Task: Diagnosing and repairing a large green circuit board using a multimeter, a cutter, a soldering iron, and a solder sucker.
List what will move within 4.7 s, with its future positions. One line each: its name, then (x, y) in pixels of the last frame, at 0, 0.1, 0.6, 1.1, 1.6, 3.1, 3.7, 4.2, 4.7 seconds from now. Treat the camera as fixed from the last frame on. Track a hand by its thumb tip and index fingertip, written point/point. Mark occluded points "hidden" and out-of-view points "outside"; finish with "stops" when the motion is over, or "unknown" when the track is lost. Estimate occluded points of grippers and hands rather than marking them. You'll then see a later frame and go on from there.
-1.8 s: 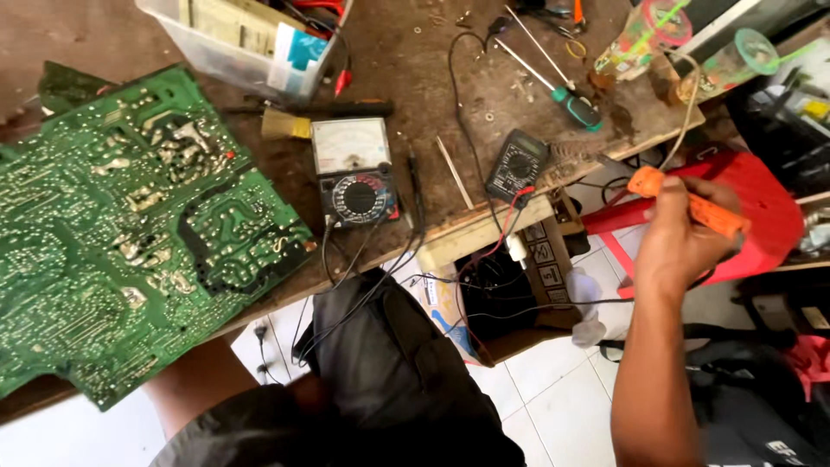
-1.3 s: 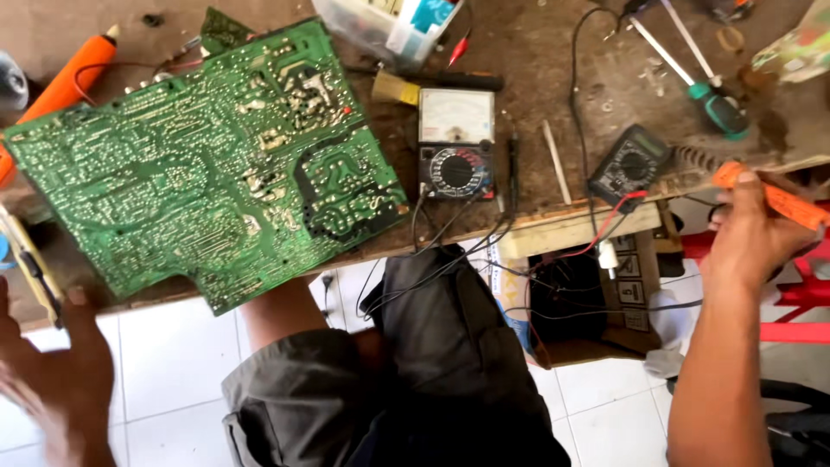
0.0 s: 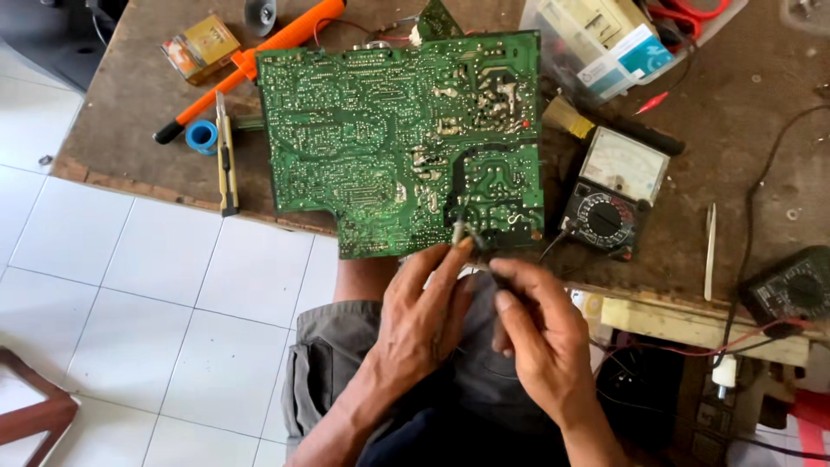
analog multimeter with white scale: (615, 189) (615, 189) (615, 189) (615, 175) (637, 166) (621, 134) stops
olive-gray test probe: (454, 253) (417, 253) (425, 219) (429, 223) (423, 235) stops
black test probe: (503, 276) (544, 259) (666, 241) (653, 186) (659, 182) (655, 237) (657, 223) stops
left hand: (464, 275)/(463, 238) (435, 256)/(429, 219) (448, 213)/(442, 184) (448, 214)/(447, 185) (441, 224)/(443, 188) (443, 222)/(437, 197) stops
right hand: (510, 298)/(504, 266) (550, 288)/(533, 266) (605, 249)/(664, 223) (580, 189)/(668, 171) (591, 177)/(688, 151) (654, 208)/(661, 196) (643, 212)/(674, 193) stops

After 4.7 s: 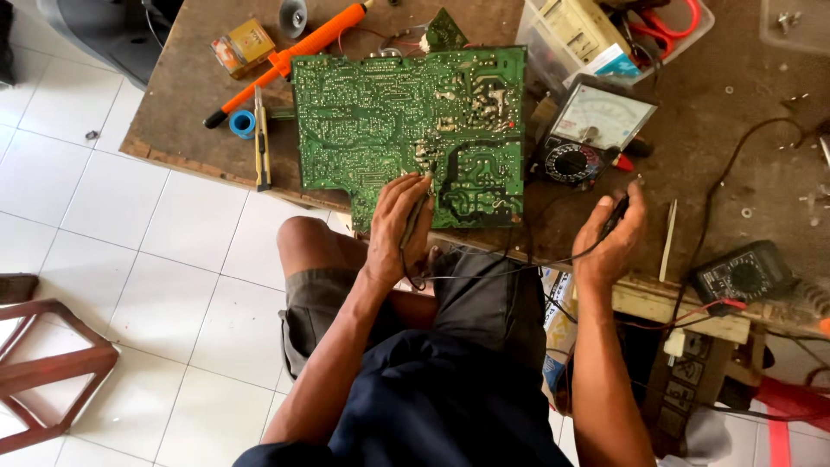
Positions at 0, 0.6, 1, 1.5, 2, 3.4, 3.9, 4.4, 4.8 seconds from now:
olive-gray test probe: (414, 217) (416, 215) (416, 212) (413, 212) (414, 208) (423, 200) stops
black test probe: (617, 213) (622, 217) (626, 218) (498, 155) (487, 158) (488, 166) stops
left hand: (432, 201)/(430, 182) (435, 200)/(431, 180) (432, 201)/(429, 183) (431, 201)/(427, 182) (430, 197)/(427, 180) (441, 182)/(438, 165) stops
right hand: (609, 201)/(630, 188) (616, 202)/(630, 184) (620, 208)/(631, 193) (475, 149)/(478, 143) (468, 152)/(468, 144) stops

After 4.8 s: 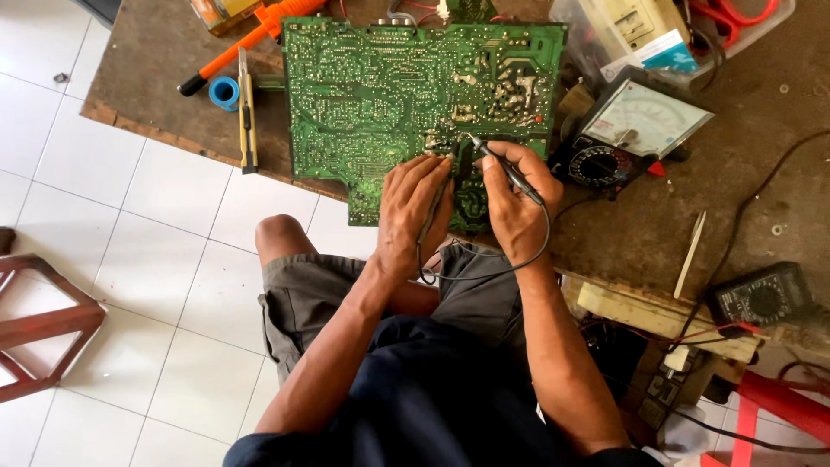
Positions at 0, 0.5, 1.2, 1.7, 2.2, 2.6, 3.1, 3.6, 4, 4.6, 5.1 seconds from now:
black test probe: (508, 170) (508, 169) (509, 170) (507, 168) (508, 170) (504, 171) (504, 172) (503, 173) (566, 195) (650, 194) (690, 216)
right hand: (491, 155)/(490, 144) (491, 155)/(491, 142) (490, 155)/(490, 143) (492, 156)/(492, 144) (494, 156)/(493, 145) (488, 155)/(487, 145) (490, 157)/(487, 146) (487, 160)/(484, 150) (554, 176)/(551, 142) (605, 185)/(642, 163) (674, 202)/(707, 169)

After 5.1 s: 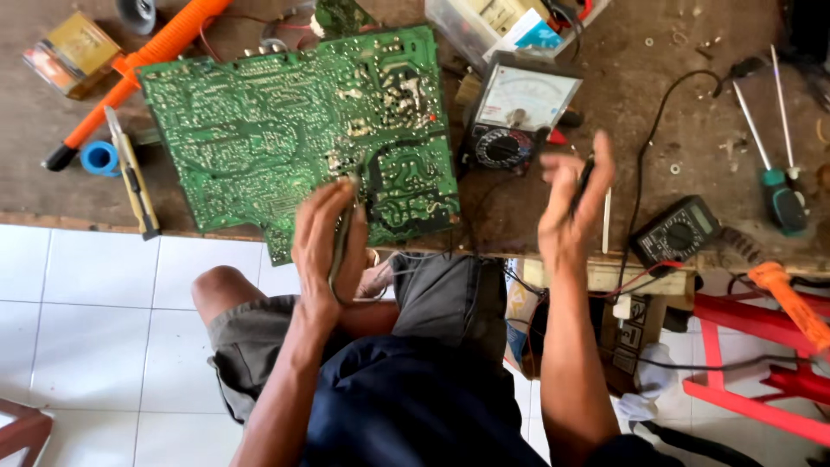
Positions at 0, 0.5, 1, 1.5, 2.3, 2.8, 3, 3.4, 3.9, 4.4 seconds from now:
olive-gray test probe: (341, 239) (339, 264) (329, 268) (483, 120) (442, 151) (343, 253) (321, 267) (299, 279) stops
black test probe: (582, 182) (442, 251) (564, 217) (543, 149) (575, 187) (445, 272) (411, 288) (385, 279) (383, 282) (382, 286)
left hand: (357, 207)/(351, 187) (345, 251)/(361, 224) (355, 225)/(369, 208) (515, 84)/(488, 39) (483, 95)/(471, 70) (387, 209)/(386, 186) (378, 209)/(366, 196) (356, 223)/(344, 211) (364, 228)/(350, 214) (358, 233)/(346, 222)
right hand: (563, 172)/(586, 134) (436, 249)/(425, 221) (528, 195)/(549, 170) (483, 160)/(557, 123) (568, 169)/(583, 144) (421, 266)/(417, 236) (394, 272)/(397, 237) (500, 147)/(512, 145) (497, 142)/(509, 149) (513, 153)/(520, 144)

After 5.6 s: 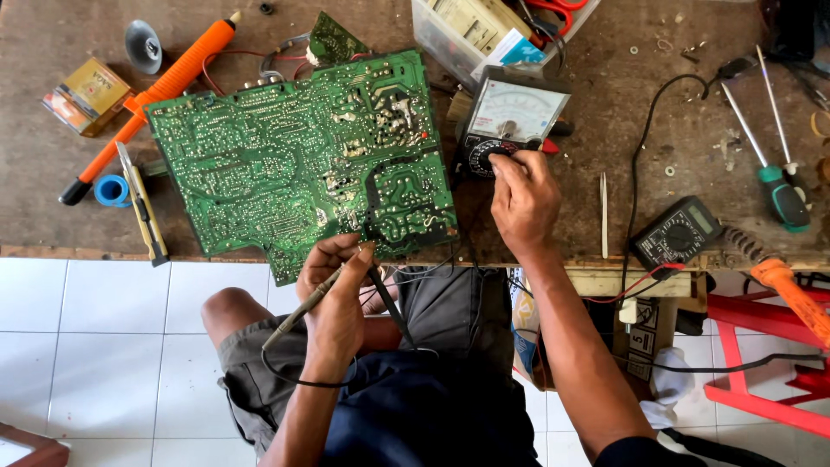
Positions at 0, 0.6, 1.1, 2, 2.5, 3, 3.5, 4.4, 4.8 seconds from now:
olive-gray test probe: (307, 304) (312, 305) (308, 307) (315, 302) (322, 294) (312, 295) (317, 281) (346, 236) (346, 237)
black test probe: (388, 302) (392, 304) (389, 305) (409, 315) (444, 256) (409, 269) (412, 249) (406, 196) (407, 195)
left hand: (370, 252)/(360, 239) (369, 254)/(358, 242) (374, 257)/(360, 241) (364, 250)/(362, 246) (359, 243)/(352, 222) (350, 249)/(345, 233) (352, 231)/(346, 217) (357, 199)/(347, 184) (357, 195)/(349, 183)
right hand: (499, 164)/(492, 159) (512, 146)/(524, 132) (516, 146)/(528, 124) (389, 320)/(382, 291) (421, 249)/(414, 215) (383, 262)/(381, 240) (387, 243)/(383, 222) (388, 181)/(385, 170) (383, 181)/(382, 171)

